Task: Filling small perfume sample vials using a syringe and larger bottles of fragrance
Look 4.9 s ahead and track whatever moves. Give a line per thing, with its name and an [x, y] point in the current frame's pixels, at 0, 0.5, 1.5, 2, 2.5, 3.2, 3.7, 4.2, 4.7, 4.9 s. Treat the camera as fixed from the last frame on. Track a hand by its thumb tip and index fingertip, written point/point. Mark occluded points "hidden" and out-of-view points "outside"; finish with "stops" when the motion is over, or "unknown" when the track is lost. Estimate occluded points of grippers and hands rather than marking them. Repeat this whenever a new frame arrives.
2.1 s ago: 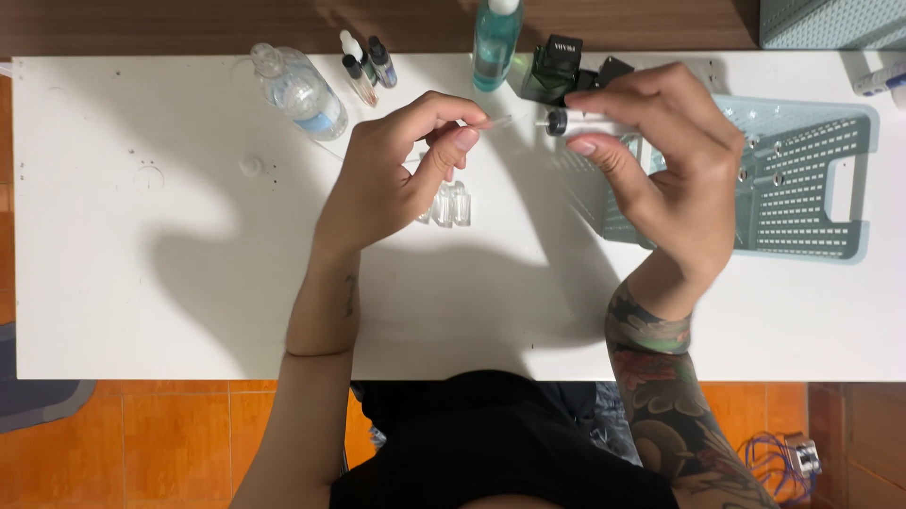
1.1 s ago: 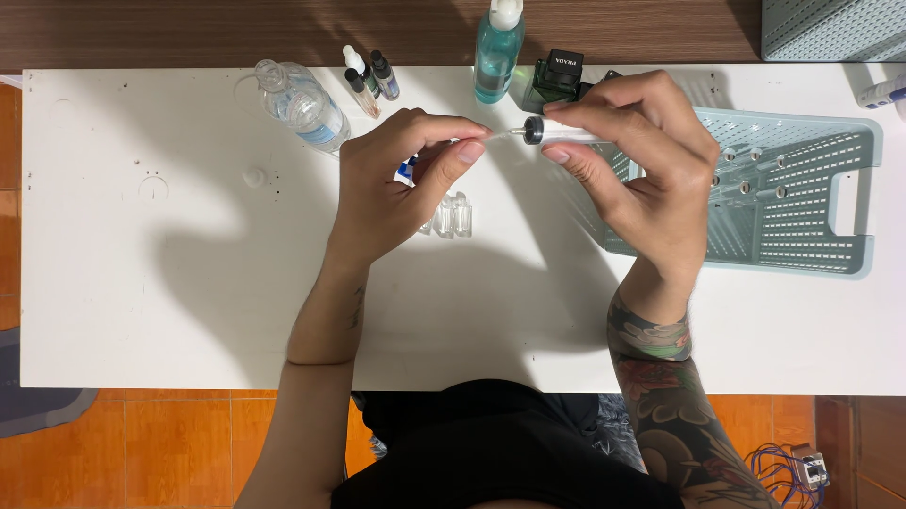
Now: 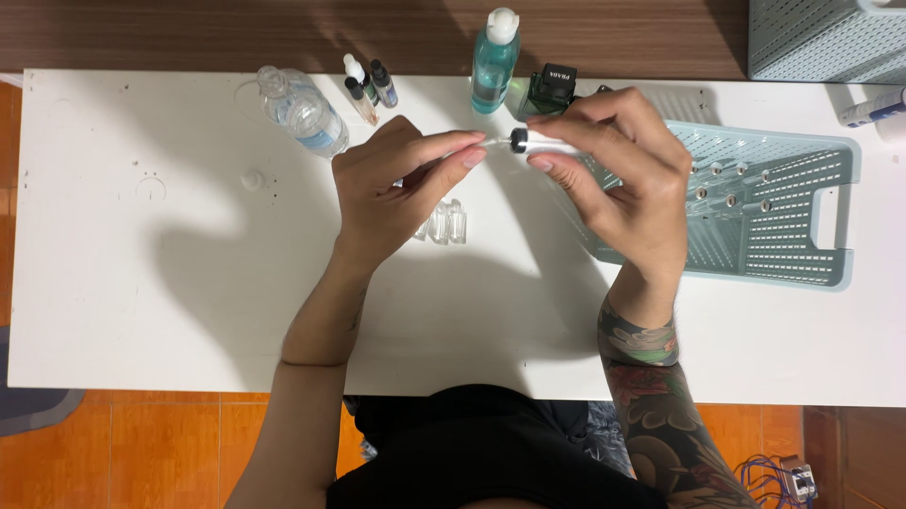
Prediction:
clear plastic syringe: [561, 143] [555, 141] [551, 153] [545, 153] [629, 115] [627, 110] [634, 105] [530, 159] [484, 143] [483, 138]
clear tube with blue clamp: [402, 181] [404, 184] [493, 153] [493, 154] [456, 129] [434, 97] [443, 97] [400, 167] [359, 165] [359, 164]
left hand: [477, 148]/[476, 139] [473, 149]/[478, 135] [479, 152]/[483, 146] [475, 153]/[480, 149] [474, 153]/[477, 89] [440, 106]/[446, 71] [435, 130]/[443, 58] [502, 201]/[497, 195] [450, 153]/[421, 196] [461, 163]/[465, 120]
right hand: [534, 152]/[537, 123] [532, 151]/[533, 122] [533, 160]/[532, 133] [526, 164]/[525, 138] [594, 113]/[627, 91] [631, 94]/[624, 88] [619, 101]/[647, 90] [512, 177]/[538, 124] [525, 158]/[547, 131] [525, 157]/[553, 131]

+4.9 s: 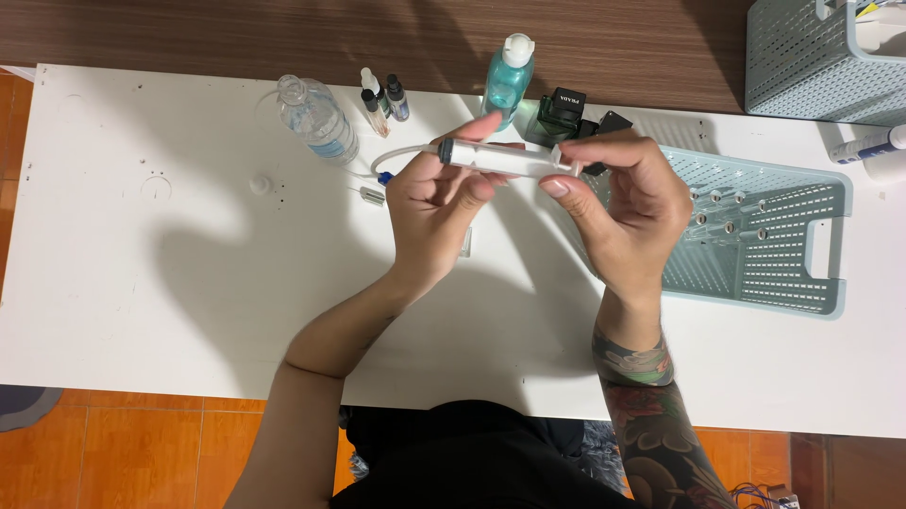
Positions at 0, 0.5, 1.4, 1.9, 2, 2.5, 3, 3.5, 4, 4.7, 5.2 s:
clear plastic syringe: [507, 158] [488, 170] [492, 172] [493, 167] [494, 168] [490, 164] [491, 161] [485, 157] [489, 155] [547, 119] [592, 136]
clear tube with blue clamp: [385, 177] [369, 187] [377, 178] [367, 183] [366, 185] [353, 186] [349, 177] [331, 172] [326, 172] [384, 164] [431, 168]
left hand: [486, 181]/[489, 140] [477, 176]/[487, 150] [475, 176]/[484, 151] [468, 167]/[477, 143] [469, 167]/[476, 145] [459, 165]/[467, 146] [448, 157]/[456, 143] [427, 150]/[437, 131] [420, 148]/[435, 137] [461, 151]/[464, 109] [504, 167]/[509, 122]
right hand: [546, 178]/[575, 155] [543, 192]/[562, 183] [548, 191]/[568, 187] [554, 189]/[574, 184] [559, 191]/[579, 182] [577, 185]/[602, 187] [586, 186]/[606, 187] [587, 187]/[608, 187] [595, 181]/[616, 181] [612, 163]/[676, 47] [667, 156]/[560, 156]

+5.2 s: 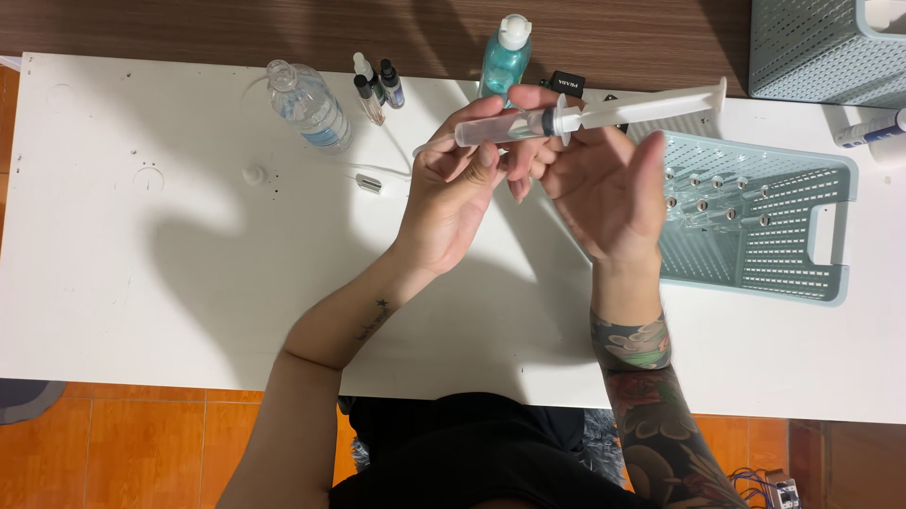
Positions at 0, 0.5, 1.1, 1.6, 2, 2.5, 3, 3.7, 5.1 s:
clear plastic syringe: [580, 117] [595, 114] [665, 90] [658, 92] [659, 95] [714, 108] [464, 112] [496, 118] [533, 104]
clear tube with blue clamp: [416, 153] [433, 147] [454, 188] [453, 192] [457, 186] [453, 183] [423, 172] [450, 144] [471, 142]
left hand: [492, 152]/[495, 104] [498, 142]/[525, 97] [511, 160]/[520, 146] [510, 161]/[514, 152] [511, 160]/[511, 157] [470, 127]/[477, 130] [351, 98]/[366, 83] [444, 124]/[435, 73] [439, 127]/[473, 138]
right hand: [658, 136]/[547, 139] [554, 139]/[538, 115] [637, 118]/[607, 86] [627, 120]/[596, 90] [624, 125]/[599, 103] [674, 137]/[657, 113] [439, 153]/[425, 131] [440, 161]/[484, 169] [483, 133]/[472, 148]

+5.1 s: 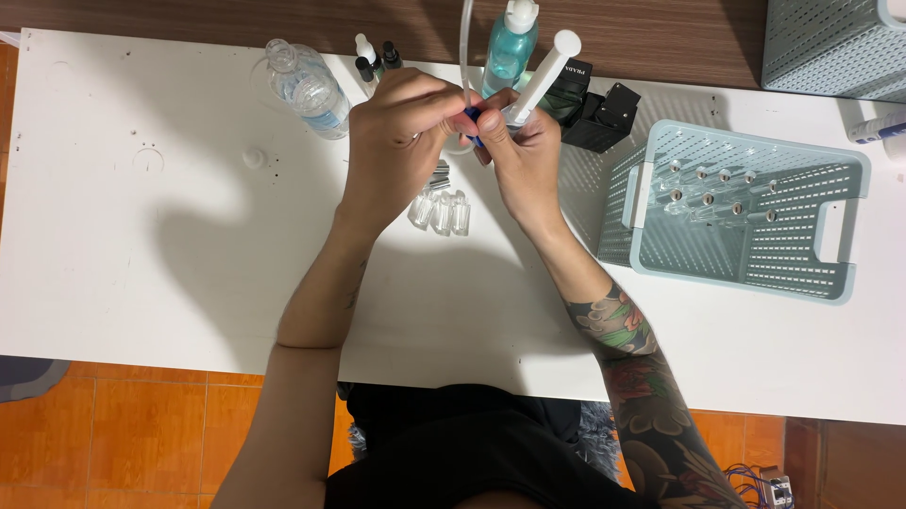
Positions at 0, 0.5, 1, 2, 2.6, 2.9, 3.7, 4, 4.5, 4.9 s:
clear plastic syringe: [538, 85] [573, 96] [612, 109] [665, 91] [718, 69] [707, 85] [617, 120] [625, 124] [601, 134] [617, 118]
clear tube with blue clamp: [474, 124] [458, 139] [454, 247] [448, 252] stops
small clear glass vial: [460, 213] [460, 213] [460, 213] [481, 207] [506, 165] [495, 44] [459, 92] [474, 96] [485, 98] [491, 101]
left hand: [441, 107]/[476, 118] [448, 143]/[471, 149] [468, 249]/[466, 233] [492, 226]/[472, 193] [502, 172]/[507, 148] [484, 70]/[480, 35] [464, 116]/[462, 78] [474, 117]/[479, 82] [482, 121]/[482, 85] [483, 124]/[487, 85]
right hand: [486, 113]/[474, 130] [553, 126]/[556, 119] [656, 76]/[677, 80] [719, 59]/[704, 54] [688, 75]/[697, 43] [696, 91]/[699, 69] [622, 113]/[607, 98] [606, 112]/[596, 103] [690, 223]/[571, 100] [770, 148]/[591, 82]

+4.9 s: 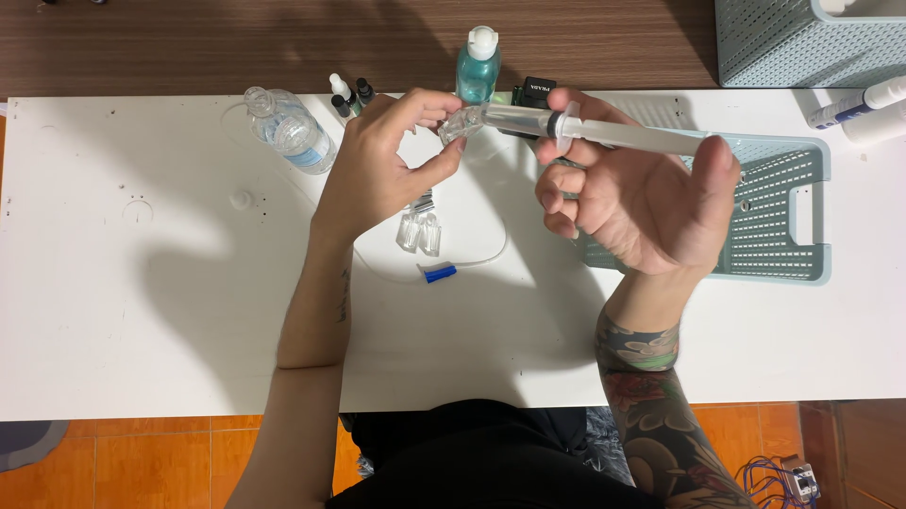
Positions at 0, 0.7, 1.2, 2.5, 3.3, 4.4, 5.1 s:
clear plastic syringe: [580, 130] [587, 151] [624, 137] [624, 129] stops
small clear glass vial: [462, 124] [463, 128] [473, 142] [478, 149] stops
left hand: [458, 146]/[457, 109] [466, 145]/[460, 113] [479, 153]/[472, 129] [490, 158]/[492, 128] [491, 162]/[493, 131] stops
right hand: [721, 145]/[554, 99] [722, 190]/[560, 121] [826, 129]/[604, 120] [813, 122]/[613, 156] [803, 118]/[611, 160] [782, 112]/[604, 144] [769, 110]/[602, 114]

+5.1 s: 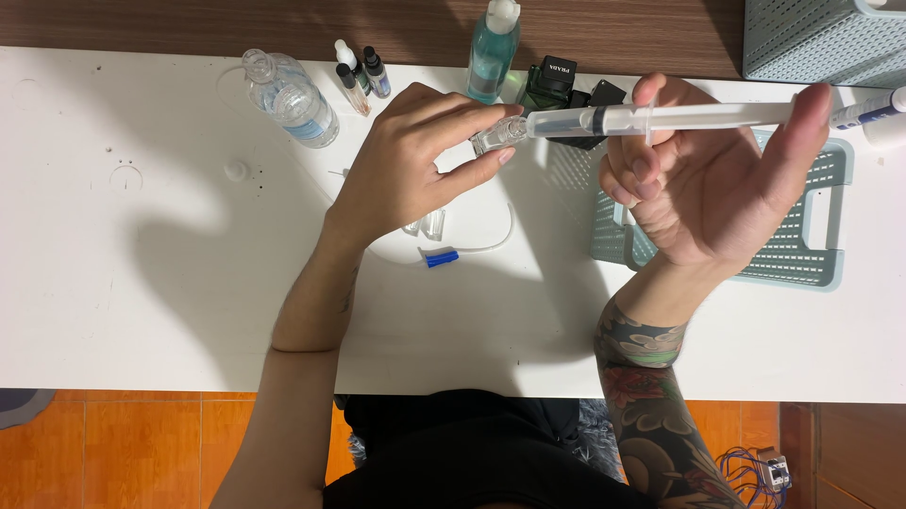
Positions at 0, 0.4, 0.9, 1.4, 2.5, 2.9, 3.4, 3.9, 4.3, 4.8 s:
clear plastic syringe: [653, 119] [650, 118] [649, 118] [648, 115] [647, 114] [654, 83] [315, 35] [277, 33] [264, 29] [257, 35]
small clear glass vial: [498, 136] [498, 136] [498, 136] [497, 134] [494, 132] [468, 147] [494, 217] [484, 183] [477, 169] [472, 165]
left hand: [510, 148]/[515, 113] [509, 148]/[513, 114] [510, 149]/[512, 113] [509, 148]/[512, 112] [505, 148]/[510, 110] [483, 172]/[485, 123] [496, 245]/[497, 191] [487, 212]/[490, 148] [479, 198]/[483, 137] [477, 196]/[478, 132]
right hand: [826, 104]/[639, 99] [821, 103]/[639, 98] [814, 100]/[641, 96] [807, 96]/[642, 98] [800, 90]/[641, 108] [809, 96]/[666, 49] outside/[315, 9] outside/[264, 10] outside/[253, 12] outside/[246, 21]

